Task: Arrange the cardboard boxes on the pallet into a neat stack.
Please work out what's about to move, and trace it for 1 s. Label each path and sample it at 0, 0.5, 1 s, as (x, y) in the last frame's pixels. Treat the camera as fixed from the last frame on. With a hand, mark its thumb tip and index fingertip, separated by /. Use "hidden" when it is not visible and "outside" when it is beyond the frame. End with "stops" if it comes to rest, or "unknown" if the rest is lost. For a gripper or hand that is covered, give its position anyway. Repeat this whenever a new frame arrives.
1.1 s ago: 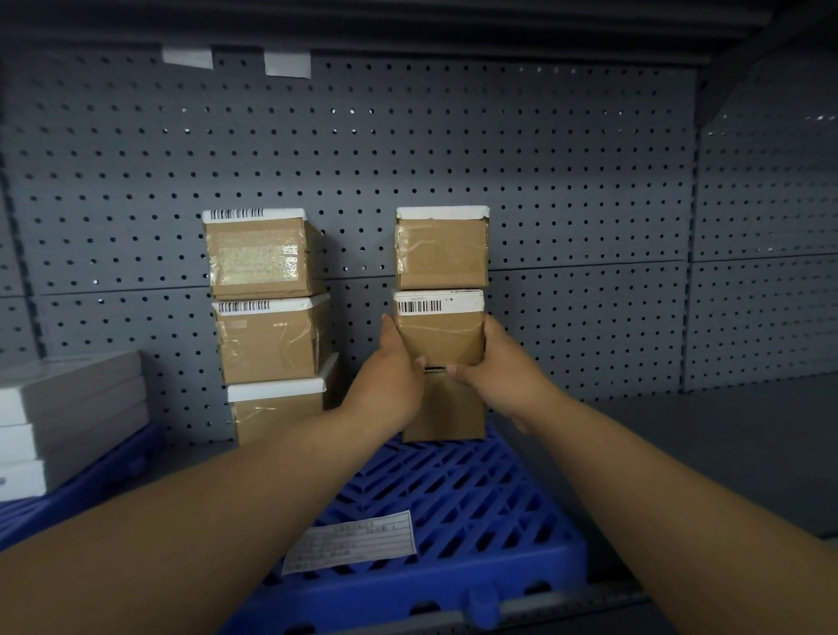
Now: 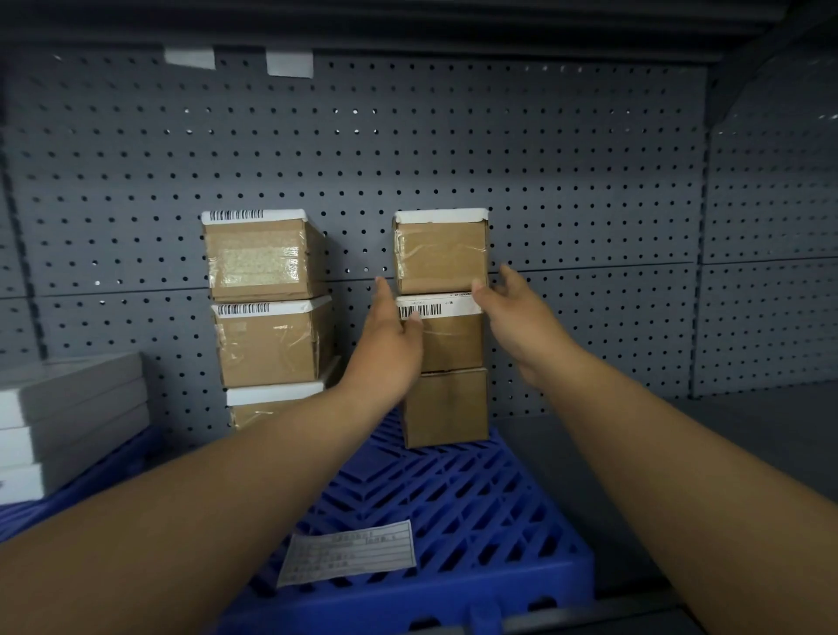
left hand: (417, 304)/(375, 267) (420, 300)/(396, 261) (415, 294)/(375, 259)
right hand: (473, 276)/(503, 259) (465, 272)/(454, 267) (472, 255)/(490, 238)

